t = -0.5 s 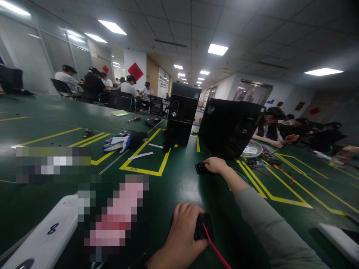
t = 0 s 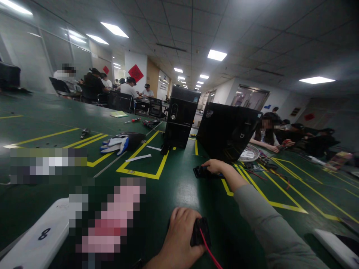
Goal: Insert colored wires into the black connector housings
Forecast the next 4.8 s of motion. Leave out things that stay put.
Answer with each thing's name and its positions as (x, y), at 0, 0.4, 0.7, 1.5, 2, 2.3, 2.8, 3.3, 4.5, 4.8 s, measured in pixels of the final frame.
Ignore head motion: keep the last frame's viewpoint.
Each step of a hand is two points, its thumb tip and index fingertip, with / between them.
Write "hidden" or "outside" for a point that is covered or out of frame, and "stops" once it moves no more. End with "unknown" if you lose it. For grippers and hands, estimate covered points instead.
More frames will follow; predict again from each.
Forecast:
red wire: (210, 254) (210, 254) (210, 254) (210, 254) (210, 254) (210, 254) (207, 248) (210, 250) (217, 257) (219, 261)
blue wire: hidden hidden hidden hidden hidden (228, 178) (245, 199) stops
right hand: (205, 170)/(205, 168) (204, 170)/(204, 167) (205, 171)/(204, 168) (204, 170)/(204, 166) (204, 169)/(204, 165) (212, 178)/(209, 174) (207, 246)/(202, 236) (211, 248)/(206, 246) (217, 255)/(211, 262) (216, 253)/(209, 253)

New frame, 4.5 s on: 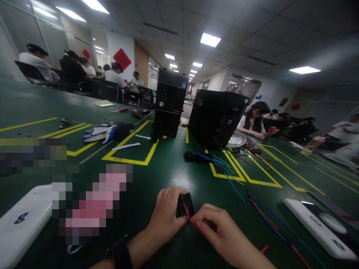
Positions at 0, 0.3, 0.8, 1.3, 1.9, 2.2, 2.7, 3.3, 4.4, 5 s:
red wire: (190, 217) (193, 221) (199, 223) (190, 216) (191, 217) (198, 222) (198, 222) (196, 220) hidden (206, 157)
right hand: (197, 222)/(192, 228) (197, 221)/(191, 222) (199, 214)/(193, 217) (196, 217)/(192, 226) (196, 216)/(191, 224) (200, 216)/(196, 225) (199, 218)/(194, 223) (199, 219)/(193, 220) unknown

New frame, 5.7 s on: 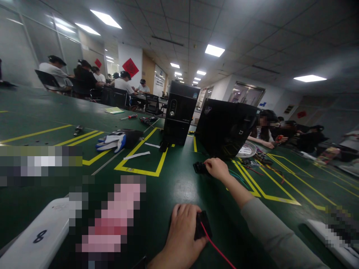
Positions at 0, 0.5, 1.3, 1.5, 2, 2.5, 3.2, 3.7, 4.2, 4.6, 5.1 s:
red wire: (218, 250) (218, 250) (218, 250) (218, 250) (218, 250) (218, 250) (218, 250) (206, 238) (203, 234) (221, 246) (211, 231)
right hand: (205, 166)/(205, 164) (205, 168)/(206, 165) (202, 172)/(203, 167) (202, 170)/(202, 166) (203, 172)/(204, 167) (202, 170)/(204, 166) (207, 178)/(207, 174) (212, 249)/(204, 233) (216, 246)/(209, 250) (219, 239)/(211, 240) (222, 240)/(216, 244)

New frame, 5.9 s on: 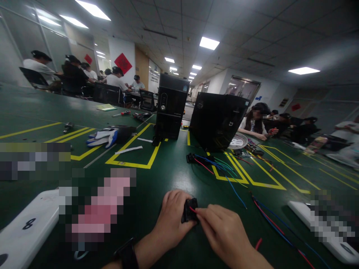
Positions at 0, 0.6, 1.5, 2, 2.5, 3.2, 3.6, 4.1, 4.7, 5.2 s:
red wire: (195, 211) (197, 212) (194, 215) (261, 217) (238, 181) (208, 169) hidden hidden hidden hidden
left hand: (191, 218)/(193, 203) (192, 219)/(193, 203) (191, 217)/(193, 203) (190, 220)/(191, 203) (190, 220)/(190, 202) (190, 220)/(189, 201) (190, 220)/(189, 202) (190, 219)/(189, 201) (190, 220)/(189, 202) (193, 225)/(186, 190)
right hand: (204, 217)/(196, 215) (204, 217)/(198, 214) (200, 222)/(198, 224) (265, 179)/(268, 166) (210, 150)/(209, 154) (193, 153)/(194, 151) (193, 154)/(194, 152) (192, 155)/(193, 153) (189, 153)/(191, 151) (187, 160)/(186, 156)

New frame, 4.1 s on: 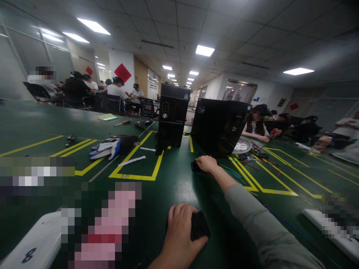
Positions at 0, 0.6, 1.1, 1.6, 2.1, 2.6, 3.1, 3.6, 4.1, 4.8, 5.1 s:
black connector housing: (200, 225) (200, 226) (199, 227) (208, 204) (248, 173) (244, 173) hidden hidden hidden hidden hidden
black connector housing with blue wires: (196, 166) (196, 166) (195, 164) (194, 166) (194, 166) (194, 166) (194, 166) (186, 164) (188, 166) stops
black connector housing with green wires: (216, 168) (216, 168) (216, 168) (216, 168) (216, 168) (216, 168) (217, 169) (219, 169) (220, 169) (212, 215) (198, 230)
left hand: (201, 237)/(199, 217) (202, 239)/(199, 217) (205, 245)/(195, 203) (204, 245)/(192, 199) (198, 216)/(203, 222) (204, 221)/(204, 223) (201, 221)/(202, 214) (198, 225)/(199, 209) (198, 225)/(199, 210) (209, 246)/(199, 203) (198, 237)/(202, 219)
right hand: (197, 164)/(198, 161) (194, 161)/(196, 159) (193, 170)/(191, 165) (219, 213)/(209, 191) (247, 175)/(249, 173) (244, 176)/(245, 172) (216, 159)/(216, 153) (195, 161)/(196, 156) (227, 166)/(228, 166) (229, 227)/(230, 231) (208, 243)/(210, 253)

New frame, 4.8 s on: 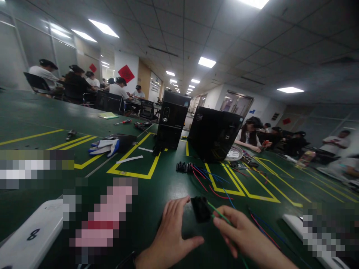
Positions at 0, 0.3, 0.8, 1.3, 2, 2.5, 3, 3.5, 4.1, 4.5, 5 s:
black connector housing with green wires: (200, 208) (188, 223) (188, 220) (190, 221) stops
left hand: (196, 238)/(190, 200) (187, 230)/(191, 214) stops
right hand: (213, 218)/(214, 224) (195, 232)/(196, 243) (198, 226)/(198, 230) (202, 225)/(202, 233) (204, 225)/(203, 233) (200, 230)/(201, 238) (200, 228)/(199, 236) (203, 225)/(204, 236) (205, 226)/(204, 234) (203, 232)/(205, 242) (204, 226)/(199, 231)

